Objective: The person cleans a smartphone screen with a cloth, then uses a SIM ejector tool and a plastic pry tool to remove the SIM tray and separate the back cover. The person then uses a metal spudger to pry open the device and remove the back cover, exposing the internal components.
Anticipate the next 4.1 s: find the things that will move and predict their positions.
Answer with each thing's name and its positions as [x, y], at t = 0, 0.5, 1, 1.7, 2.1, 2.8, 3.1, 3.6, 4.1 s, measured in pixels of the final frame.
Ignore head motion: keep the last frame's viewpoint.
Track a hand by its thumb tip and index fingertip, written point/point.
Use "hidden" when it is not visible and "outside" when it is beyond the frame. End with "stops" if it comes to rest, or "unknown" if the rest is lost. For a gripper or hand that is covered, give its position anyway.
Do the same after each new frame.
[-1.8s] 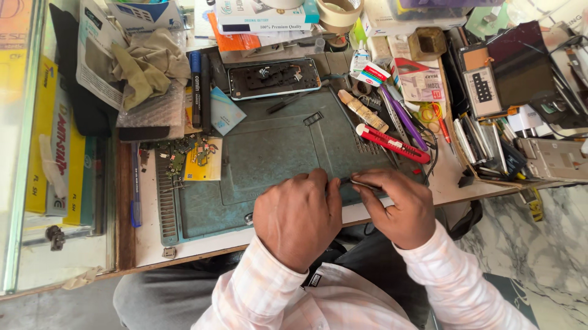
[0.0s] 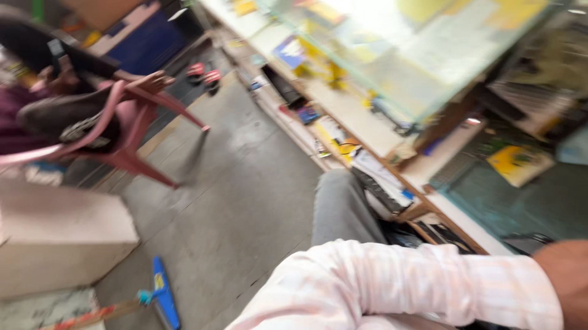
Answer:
purple-blue smartphone: [531, 243] hidden hidden outside outside [586, 297] [557, 281] [558, 286] [567, 266]

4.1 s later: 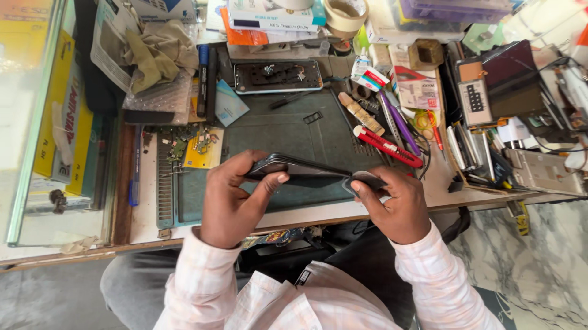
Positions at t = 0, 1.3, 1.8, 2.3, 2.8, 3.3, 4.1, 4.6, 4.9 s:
purple-blue smartphone: [299, 171] [364, 169] [284, 164] [295, 151] [299, 135] [298, 133] [291, 136] [292, 141] [292, 155]
thin dark pry card: [365, 182] [456, 163] [350, 163] [355, 163] stops
left hand: [285, 177]/[277, 167] [386, 188]/[361, 126] [317, 175]/[274, 115] [320, 168]/[272, 105] [319, 163]/[279, 103] [318, 157]/[278, 100] [280, 142]/[276, 108] [309, 153]/[280, 113] [328, 179]/[286, 139]
right hand: [356, 186]/[360, 175] [433, 168]/[435, 160] [363, 180]/[369, 144] [398, 161]/[407, 132] [386, 178]/[392, 151] [396, 175]/[403, 148] [429, 159]/[433, 135] [431, 158]/[432, 137] [432, 162]/[433, 141]

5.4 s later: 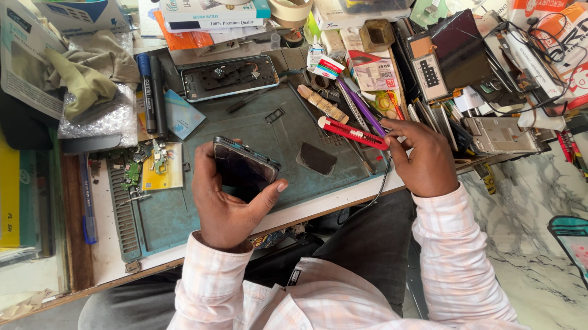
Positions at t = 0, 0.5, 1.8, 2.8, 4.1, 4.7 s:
purple-blue smartphone: [244, 168] [245, 168] [243, 174] [250, 180] [254, 183] [263, 181]
tape-wrapped metal spudger: [322, 105] [322, 105] hidden [351, 176] [344, 199] [333, 222]
left hand: [285, 184]/[236, 146] [284, 184]/[237, 149] [281, 186]/[232, 141] [287, 193]/[242, 155] [289, 201]/[248, 156] [296, 187]/[251, 161]
right hand: [387, 140]/[384, 119] [380, 136]/[378, 114] [319, 111]/[317, 96] [338, 180]/[323, 140] [305, 199]/[300, 175] [308, 192]/[300, 181]

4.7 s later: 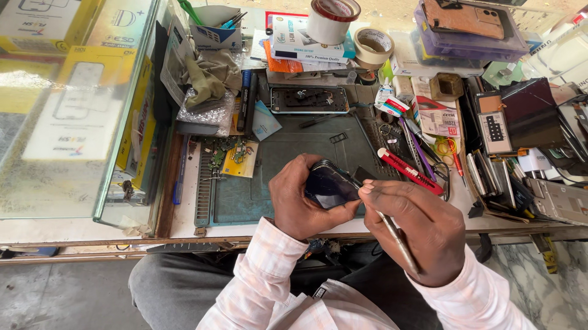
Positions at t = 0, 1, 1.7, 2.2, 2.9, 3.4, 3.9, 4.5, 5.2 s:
purple-blue smartphone: [331, 185] [331, 178] [334, 183] [345, 188] [348, 191] [351, 196] [358, 195] [331, 193] [318, 191]
tape-wrapped metal spudger: [393, 229] [413, 196] [402, 225] [422, 203] [404, 220] [413, 208] [429, 200] [416, 203] [393, 205]
left hand: [358, 198]/[325, 165] [357, 193]/[325, 158] [360, 198]/[327, 162] [363, 205]/[336, 169] [364, 209]/[342, 172] [368, 217]/[346, 176] [367, 222]/[353, 163] [316, 209]/[327, 170] [317, 206]/[301, 172]
right hand: [371, 202]/[370, 188] [373, 189]/[374, 176] [372, 199]/[375, 187] [377, 196]/[376, 181] [376, 197]/[378, 183] [378, 197]/[376, 179] [384, 191]/[385, 178] [381, 196]/[384, 183] [362, 200]/[360, 189]

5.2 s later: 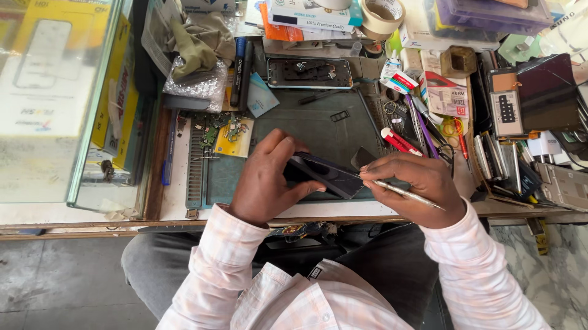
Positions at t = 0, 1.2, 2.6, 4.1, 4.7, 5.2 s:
purple-blue smartphone: [322, 175] [314, 177] [291, 171] [317, 138] [314, 133] [312, 131]
tape-wrapped metal spudger: [402, 192] [356, 171] [315, 167] [369, 166] [376, 162] [370, 160]
left hand: [319, 191]/[304, 153] [314, 186]/[300, 155] [307, 180]/[288, 132] [325, 148]/[310, 112] [330, 149]/[307, 106] [328, 142]/[302, 108]
right hand: [369, 186]/[367, 174] [327, 173]/[323, 160] [290, 163]/[288, 152] [332, 145]/[341, 138] [336, 146]/[340, 141] [333, 141]/[338, 134]

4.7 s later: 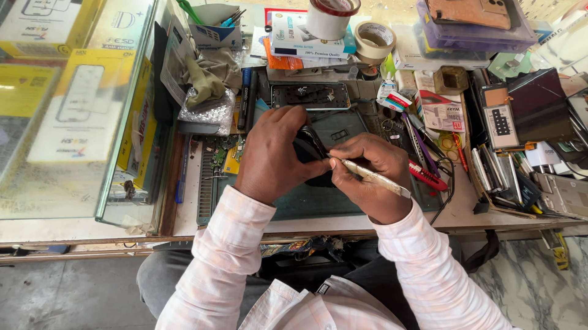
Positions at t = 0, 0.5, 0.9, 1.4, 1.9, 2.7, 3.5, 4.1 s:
purple-blue smartphone: [311, 150] [310, 149] [321, 148] [330, 154] [313, 146] [326, 155] [325, 158] [290, 158]
tape-wrapped metal spudger: [369, 175] [364, 174] [353, 169] [354, 144] [374, 137] [390, 172] [376, 144] [378, 134]
left hand: [327, 165]/[304, 127] [325, 159]/[301, 129] [335, 153]/[316, 132] [339, 157]/[328, 136] [341, 152]/[280, 106] [354, 161]/[310, 128] [353, 167]/[309, 120] [307, 146]/[256, 119]
right hand: [332, 162]/[335, 157] [330, 157]/[333, 151] [335, 152]/[340, 144] [340, 144]/[344, 133] [338, 139]/[344, 128] [355, 153]/[356, 141] [333, 139]/[342, 131] [388, 147]/[389, 131]

